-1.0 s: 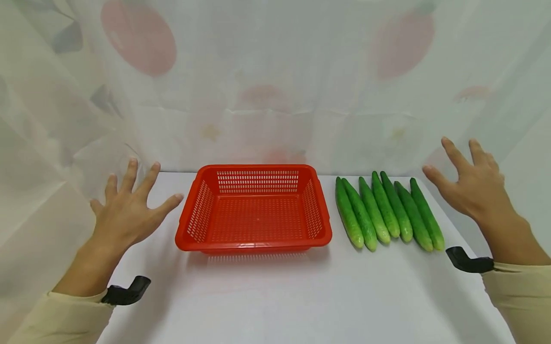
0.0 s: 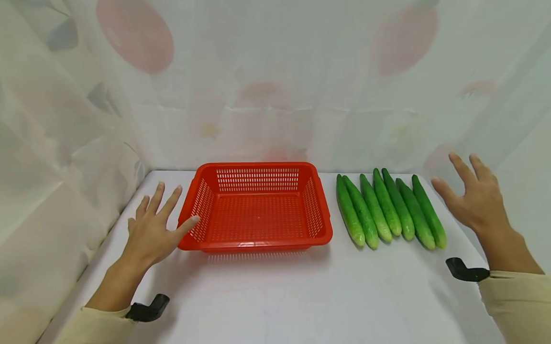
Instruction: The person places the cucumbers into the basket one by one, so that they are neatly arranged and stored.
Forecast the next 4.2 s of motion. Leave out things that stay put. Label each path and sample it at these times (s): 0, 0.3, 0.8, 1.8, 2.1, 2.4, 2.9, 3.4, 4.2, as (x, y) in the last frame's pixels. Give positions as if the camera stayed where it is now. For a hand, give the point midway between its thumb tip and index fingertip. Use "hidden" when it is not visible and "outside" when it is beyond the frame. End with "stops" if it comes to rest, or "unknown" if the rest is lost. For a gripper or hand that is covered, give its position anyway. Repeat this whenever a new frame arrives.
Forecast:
green cucumber: (430, 210) (430, 210) (430, 210) (430, 210) (430, 210) (430, 210) (427, 210) (428, 209) (443, 203)
left hand: (179, 203) (185, 208) (191, 219) (193, 227) stops

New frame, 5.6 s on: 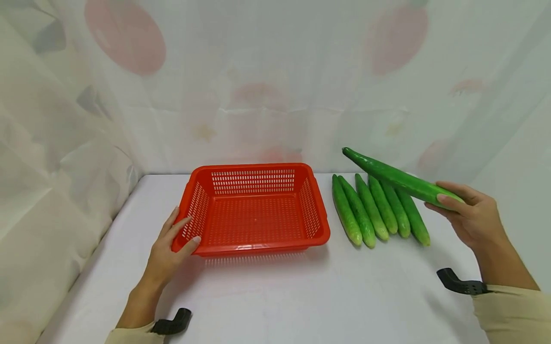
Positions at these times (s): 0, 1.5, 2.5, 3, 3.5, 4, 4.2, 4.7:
green cucumber: (403, 181) (312, 199) (272, 221) (260, 231) (262, 234) (260, 236) (258, 236) (254, 240)
right hand: (435, 191) (341, 196) (296, 214) (280, 222) (275, 226) stops

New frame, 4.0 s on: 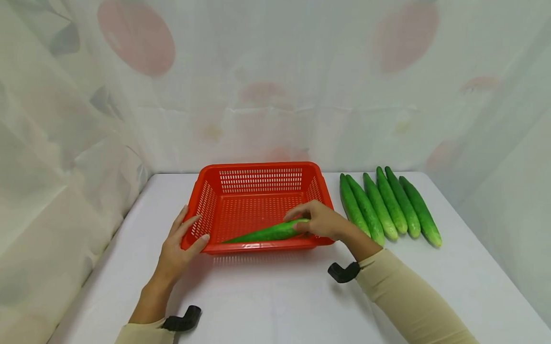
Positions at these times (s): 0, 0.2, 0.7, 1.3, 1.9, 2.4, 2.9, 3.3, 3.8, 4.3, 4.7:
right hand: (283, 225) (282, 225) (282, 222) (303, 208) (342, 195) (386, 184) (423, 179) (442, 177) (445, 185) (443, 197) (439, 205)

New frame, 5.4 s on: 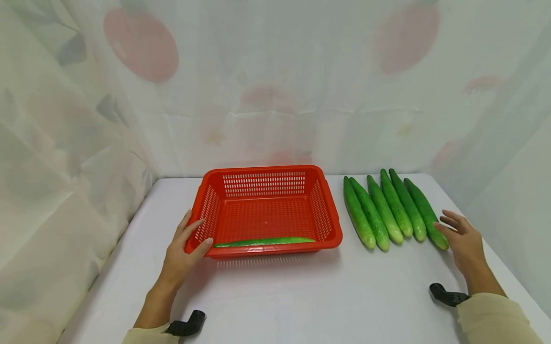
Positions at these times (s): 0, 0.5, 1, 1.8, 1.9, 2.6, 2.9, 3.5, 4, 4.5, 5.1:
green cucumber: (427, 212) (427, 212) (429, 213) (446, 208) (449, 206) (448, 189) (439, 183) (415, 176) (385, 174) (354, 177) (323, 184)
right hand: (433, 216) (430, 219) (436, 222) (457, 222) (458, 219) (466, 204) (462, 200) (449, 193) (425, 189) (391, 186) (353, 190)

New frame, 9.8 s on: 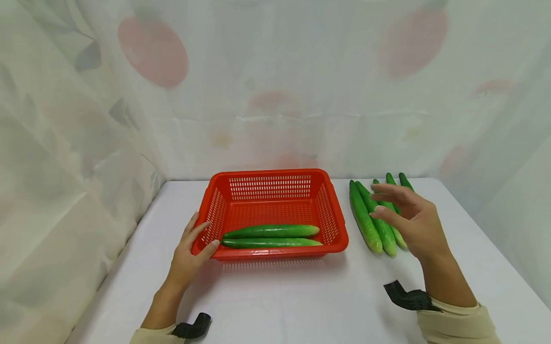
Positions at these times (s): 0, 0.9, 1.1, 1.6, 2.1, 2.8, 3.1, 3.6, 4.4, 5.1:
green cucumber: (405, 183) (405, 183) (405, 183) (405, 183) (405, 183) (405, 183) (417, 208) (415, 208) (423, 210) (437, 208)
right hand: (373, 200) (426, 191) (430, 194) (433, 198) (427, 206) (422, 215) (423, 218) (425, 220) (437, 220) (449, 218)

